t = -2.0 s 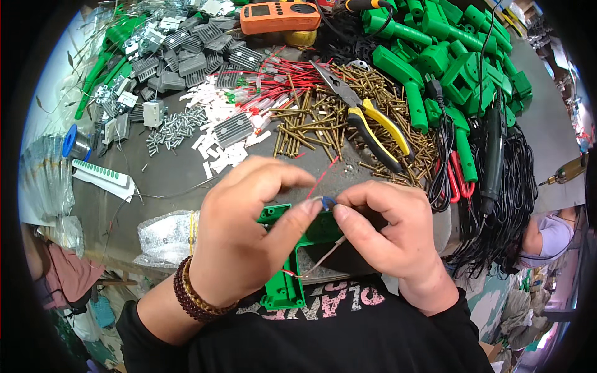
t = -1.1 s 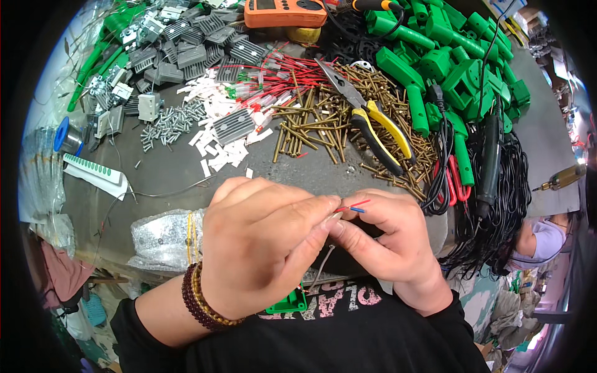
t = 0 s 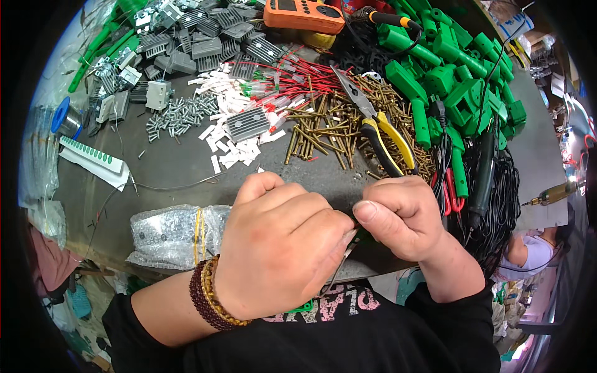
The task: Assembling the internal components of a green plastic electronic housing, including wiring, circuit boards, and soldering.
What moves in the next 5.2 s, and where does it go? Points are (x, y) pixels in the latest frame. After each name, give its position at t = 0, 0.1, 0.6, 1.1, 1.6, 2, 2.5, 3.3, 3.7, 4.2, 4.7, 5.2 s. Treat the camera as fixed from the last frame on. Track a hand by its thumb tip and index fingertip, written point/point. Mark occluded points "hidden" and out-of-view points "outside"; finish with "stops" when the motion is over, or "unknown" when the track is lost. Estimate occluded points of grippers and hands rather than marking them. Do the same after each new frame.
thin red wire: hidden hidden hidden (358, 229) (361, 223) (357, 224) (360, 225) (362, 230) (356, 235) (357, 232) (285, 240) (285, 240)
small white insulating sleeve: hidden hidden hidden hidden hidden (383, 215) (383, 217) hidden hidden hidden (325, 262) (325, 262)
strand of solder wire: (173, 188) (173, 188) (173, 188) (173, 188) (173, 188) (173, 188) (173, 188) (173, 188) (173, 188) (173, 188) (173, 188) (207, 173)
left hand: (338, 236)/(338, 230) (340, 234)/(340, 229) (336, 234)/(336, 232) (344, 240)/(344, 232) (342, 237)/(344, 230) (337, 235)/(341, 229) (339, 237)/(342, 230) (340, 238)/(342, 231) (338, 238)/(340, 236) (338, 245)/(340, 227) (231, 274)/(223, 185) (186, 180)/(179, 171)
right hand: (353, 212)/(378, 226) (354, 211)/(381, 231) (354, 242)/(362, 202) (302, 143)/(310, 138) (380, 188)/(374, 179) (386, 224)/(386, 209) (385, 228)/(387, 203) (372, 229)/(379, 222) (367, 230)/(371, 228) (364, 222)/(375, 225) (388, 234)/(393, 216) (402, 46)/(411, 22)

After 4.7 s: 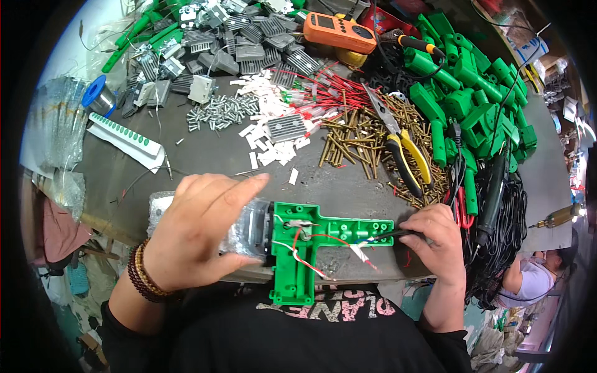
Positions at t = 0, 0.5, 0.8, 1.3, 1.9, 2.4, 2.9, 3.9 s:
black and yellow soldering iron: (409, 41) (409, 41) (437, 39) (413, 173) (405, 177) (411, 175) (411, 155) hidden
strand of solder wire: (238, 173) (244, 167) (257, 200) (292, 274) (302, 272) (304, 272) (283, 222) (279, 198)
left hand: (254, 264)/(260, 179) (221, 171)/(216, 162) (235, 241)/(235, 239) (280, 274)/(266, 269) (285, 271)/(279, 267) (281, 274)/(283, 267) (253, 226)/(254, 222) (261, 208)/(258, 200)
right hand: (400, 242)/(406, 226) (424, 70)/(433, 47) (453, 44)/(459, 32) (466, 108)/(429, 106) (465, 113)/(428, 110) (470, 114)/(432, 107) (470, 119)/(442, 108) unknown

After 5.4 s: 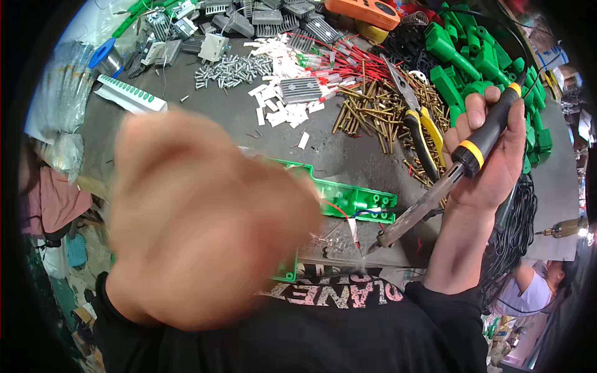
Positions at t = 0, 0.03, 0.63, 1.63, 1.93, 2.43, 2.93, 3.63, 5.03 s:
small white insulating sleeve: (353, 228) (353, 228) (353, 228) (353, 228) (353, 228) (353, 228) (353, 228) (353, 228) (373, 215)
black and yellow soldering iron: (471, 154) (475, 155) (444, 33) (434, 25) stops
left hand: (275, 214)/(305, 192) (248, 155)/(276, 121) (262, 223)/(273, 207) (286, 248)/(287, 240) (291, 242)/(294, 234) (286, 239)/(284, 234) (284, 238)/(283, 234) (288, 235)/(293, 227) (278, 245)/(287, 228)
right hand: (526, 110)/(496, 95) (531, 116)/(503, 100) (442, 55)/(443, 53) (353, 235)/(348, 224) (349, 236)/(342, 223) (337, 234)/(342, 217) (330, 241)/(333, 223) (326, 239)/(328, 221) (376, 204)/(376, 186)

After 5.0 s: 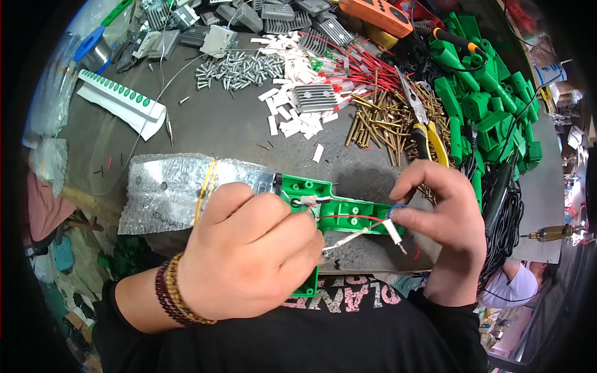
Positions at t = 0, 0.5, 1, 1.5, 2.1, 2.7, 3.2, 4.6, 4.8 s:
green plastic housing half with bubble-wrapped blade: (322, 211) (323, 206) (309, 197) (301, 206) (303, 206) (318, 212) (318, 212) (318, 212) (310, 215)
thin red wire: (353, 216) (341, 175) stops
small white insulating sleeve: (393, 231) (360, 160) stops
grey ribbed plastic trigger: (193, 36) (193, 36) (193, 36) (193, 36) hidden hidden hidden hidden (264, 266)
white and metal switch with wire lead: (218, 42) (218, 42) (218, 42) (218, 42) (216, 18) hidden hidden hidden hidden
left hand: (293, 259)/(304, 242) (287, 233)/(300, 219) (268, 251)/(283, 201) (270, 239)/(269, 190) (226, 27)/(207, 13) (382, 334)/(419, 330) (331, 285)/(350, 283) (239, 270)/(260, 252) (248, 279)/(258, 258)
right hand: (387, 214)/(388, 198) (334, 271)/(326, 253) (307, 246)/(305, 235) (307, 258)/(310, 243) (294, 292)/(292, 280) (374, 322)/(352, 314) (378, 308)/(367, 289) (385, 295)/(378, 274) (347, 303)/(323, 285)

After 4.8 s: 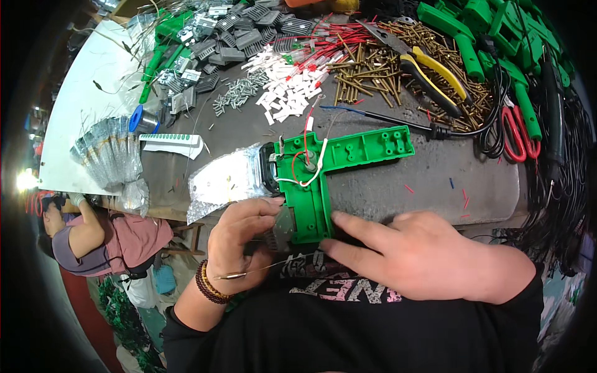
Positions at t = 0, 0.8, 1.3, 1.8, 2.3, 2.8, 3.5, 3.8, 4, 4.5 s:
green plastic housing half with bubble-wrapped blade: (304, 174) (304, 174) (307, 175) (305, 158) (333, 134) (333, 134) (322, 174) (327, 174) (329, 176) (326, 179)
grey ribbed plastic trigger: (283, 228) (282, 228) (285, 229) (297, 219) stops
left hand: (281, 246)/(273, 220) (295, 256)/(271, 217) (301, 257)/(280, 219) (259, 186)/(257, 140) (347, 152)/(314, 66) (235, 134)/(190, 71) (279, 209)/(266, 142) (282, 208)/(253, 180) (282, 210)/(250, 184) (282, 210)/(246, 183)
right hand: (379, 267)/(340, 244) (375, 265)/(338, 240) (370, 266)/(336, 245) (366, 244)/(330, 216) (405, 247)/(368, 216) (463, 227)/(437, 192) (449, 217)/(418, 183) (435, 186)/(397, 160) (425, 165)/(387, 146) (430, 179)/(379, 154)

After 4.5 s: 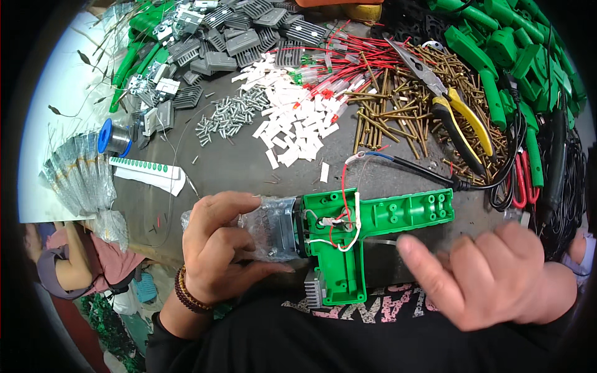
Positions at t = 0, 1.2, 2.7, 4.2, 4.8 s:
white and metal switch with wire lead: hidden hidden hidden (407, 251) (391, 282)
left hand: (287, 265)/(247, 242) (290, 266)/(246, 248) (307, 270)/(300, 244) (328, 297)/(313, 278) (324, 301)/(307, 279)
right hand: (450, 251)/(410, 235) (428, 244)/(395, 230) (368, 259)/(342, 221) (406, 269)/(409, 215) (395, 308)/(387, 278)

